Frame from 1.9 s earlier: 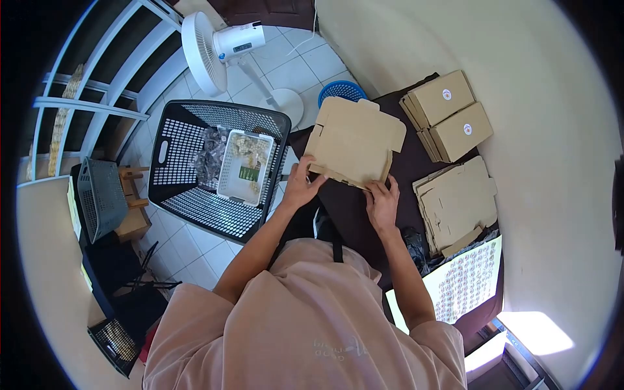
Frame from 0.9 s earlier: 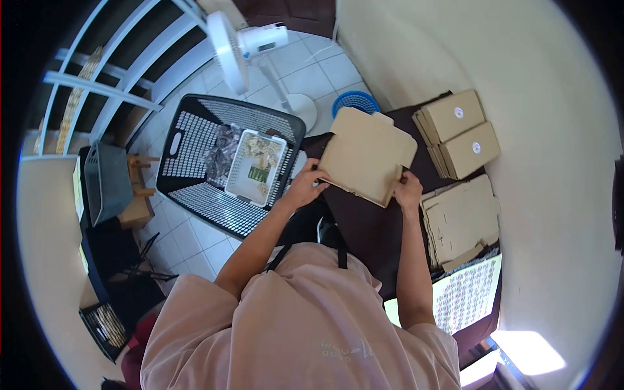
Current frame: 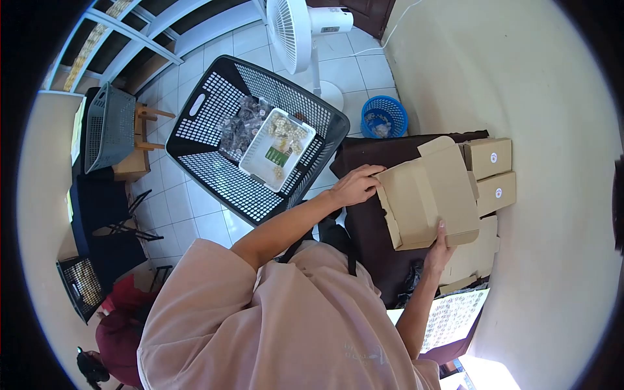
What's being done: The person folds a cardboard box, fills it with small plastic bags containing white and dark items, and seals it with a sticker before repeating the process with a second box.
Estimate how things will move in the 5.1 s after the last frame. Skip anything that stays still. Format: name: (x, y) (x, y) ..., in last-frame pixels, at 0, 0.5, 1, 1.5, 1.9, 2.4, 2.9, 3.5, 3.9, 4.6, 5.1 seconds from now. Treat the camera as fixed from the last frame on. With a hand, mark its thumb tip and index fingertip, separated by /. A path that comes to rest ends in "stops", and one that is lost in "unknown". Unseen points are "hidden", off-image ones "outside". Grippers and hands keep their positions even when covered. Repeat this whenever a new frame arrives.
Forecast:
brown cardboard mailer box: (425, 197) (426, 183) (426, 183) (426, 183) (426, 183) (426, 183) (426, 183) (426, 183) (426, 183) (429, 184) (431, 184)
small bag of white pieces: hidden hidden hidden hidden (292, 143) (269, 120) (367, 171) (415, 207) (425, 204) stops
small bag of white pieces: hidden hidden hidden (270, 151) (230, 138) (242, 125) (345, 150) (375, 173) (373, 191) (386, 168) (394, 163)
left hand: (375, 189)/(380, 185) (347, 165)/(355, 152) (280, 169)/(270, 158) (272, 150)/(265, 152) (228, 137)/(226, 137) (238, 133)/(245, 130) (350, 165)/(350, 160) (374, 186)/(371, 159) (378, 194)/(374, 188) (386, 176)/(394, 169) (400, 172)/(397, 160)
right hand: (445, 222)/(449, 217) (458, 226)/(463, 225) (355, 190)/(358, 187) (290, 147)/(295, 147) (291, 149)/(300, 146) (272, 129)/(275, 127) (356, 181)/(357, 174) (414, 212)/(418, 210) (417, 234)/(423, 225) (410, 222)/(411, 218) (413, 222)/(420, 215)

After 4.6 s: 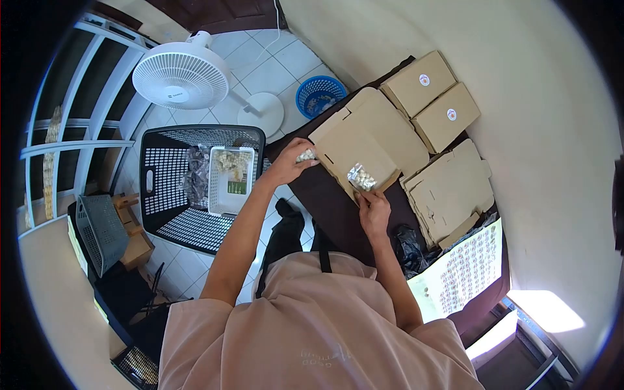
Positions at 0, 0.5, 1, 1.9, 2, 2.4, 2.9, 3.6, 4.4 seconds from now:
small bag of white pieces: (306, 156) (317, 146) (317, 150) (327, 158) (326, 157) (327, 153) (320, 160) (330, 174) (315, 171)
left hand: (312, 163)/(314, 153) (327, 151)/(320, 140) (329, 160)/(326, 142) (328, 166)/(330, 154) (327, 166)/(331, 155) (335, 160)/(335, 153) (329, 165)/(331, 149) (320, 173)/(321, 165) (317, 176)/(311, 164)
right hand: (361, 195)/(362, 190) (361, 195)/(368, 184) (362, 197)/(362, 190) (360, 195)/(360, 187) (360, 196)/(360, 188) (360, 194)/(363, 189) (361, 201)/(366, 191) (325, 188)/(329, 182) (367, 183)/(367, 175)

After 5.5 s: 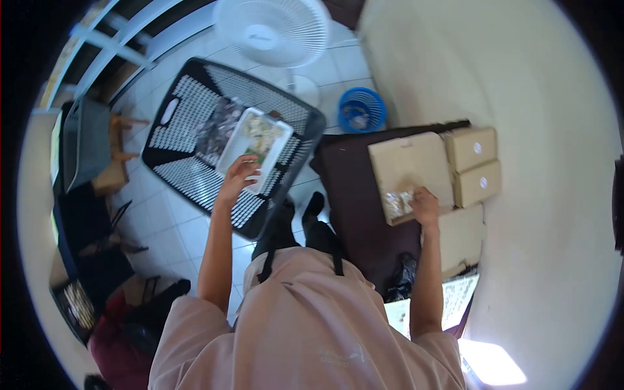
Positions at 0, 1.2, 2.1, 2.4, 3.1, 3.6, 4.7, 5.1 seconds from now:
small bag of white pieces: hidden (250, 134) (318, 175) (359, 190) (395, 162) (397, 152) (398, 158) (398, 158)
small bag of white pieces: hidden hidden (259, 135) (258, 133) (252, 153) (313, 164) (394, 193) (414, 182)
left hand: (255, 167)/(257, 159) (244, 131)/(248, 131) (258, 129)/(256, 137) (261, 130)/(255, 135) (246, 148)/(255, 146) (317, 170)/(320, 161) (358, 207)/(357, 194) (302, 191)/(304, 182)
right hand: (410, 201)/(414, 195) (301, 187)/(305, 177) (317, 173)/(326, 167) (358, 192)/(368, 182) (399, 165)/(401, 157) (401, 162)/(402, 152) (397, 198)/(400, 188) (417, 185)/(411, 175)

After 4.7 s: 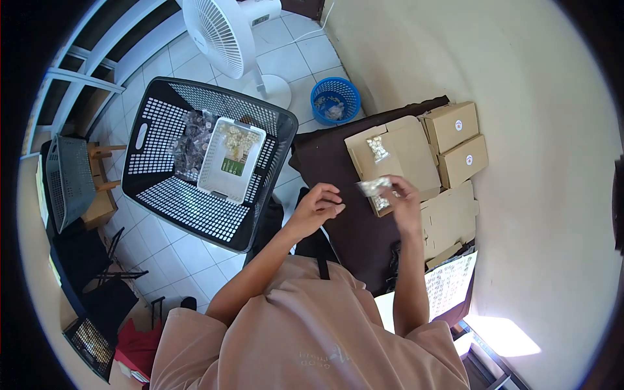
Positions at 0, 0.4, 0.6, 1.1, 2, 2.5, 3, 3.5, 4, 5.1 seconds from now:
small bag of white pieces: (375, 186) (396, 170) (385, 163) stops
small bag of white pieces: hidden hidden hidden hidden (231, 158) (269, 189) (316, 206) (330, 204) (356, 192) (368, 169)
left hand: (339, 207)/(337, 193) (280, 199)/(281, 189) (245, 185)/(248, 179) (212, 157)/(211, 157) (226, 157)/(226, 148) (273, 194)/(272, 182) (318, 219)/(317, 200) (318, 215)/(322, 201) (307, 204)/(312, 178) (223, 157)/(225, 153)
right hand: (380, 190)/(381, 180) (400, 172)/(392, 164) (394, 167)/(391, 155) (387, 177)/(390, 168) (289, 199)/(293, 191) (283, 196)/(283, 182) (329, 209)/(326, 201) (334, 218)/(333, 201) (360, 197)/(365, 193) (376, 174)/(374, 170)

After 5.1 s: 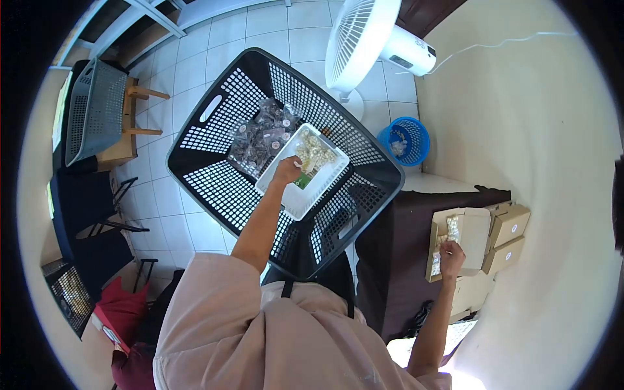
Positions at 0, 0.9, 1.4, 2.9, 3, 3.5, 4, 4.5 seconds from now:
small bag of white pieces: hidden (319, 161) (328, 176) (439, 230) (451, 230) (458, 228) (456, 223) (454, 223)
small bag of white pieces: hidden hidden hidden hidden hidden (300, 161) (316, 170) (411, 258)
left hand: (298, 168)/(300, 164) (324, 161)/(312, 160) (330, 170)/(324, 170) (313, 177)/(314, 170) (302, 172)/(299, 167) (305, 159)/(294, 161) (324, 177)/(321, 172) (410, 265)/(413, 250)
right hand: (443, 248)/(444, 244) (419, 271)/(422, 267) (402, 266)/(404, 263) (444, 232)/(446, 229) (452, 232)/(455, 231) (448, 229)/(453, 228) (453, 230)/(455, 226) (418, 261)/(420, 254)

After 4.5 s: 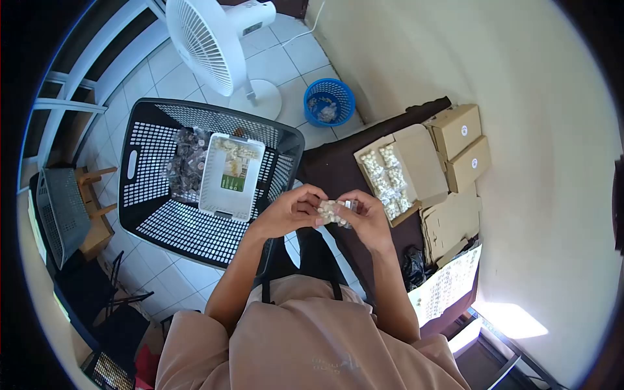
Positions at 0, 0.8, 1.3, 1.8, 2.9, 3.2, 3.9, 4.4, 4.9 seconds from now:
small bag of white pieces: (333, 212) (388, 165) (391, 155) (395, 176) stops
small bag of white pieces: hidden hidden hidden (225, 150) (236, 200) (271, 228) (351, 238) (370, 246) (396, 188)
left hand: (323, 220)/(322, 203) (367, 166)/(367, 155) (250, 163)/(246, 154) (227, 154)/(221, 145) (230, 207)/(235, 197) (267, 234)/(268, 228) (345, 234)/(344, 225) (367, 241)/(369, 223) (293, 213)/(294, 206)
right hand: (334, 212)/(334, 204) (386, 163)/(391, 157) (392, 156)/(398, 149) (399, 169)/(403, 165) (243, 205)/(245, 193) (280, 237)/(278, 226) (353, 245)/(359, 230) (374, 246)/(371, 238) (386, 191)/(390, 186)

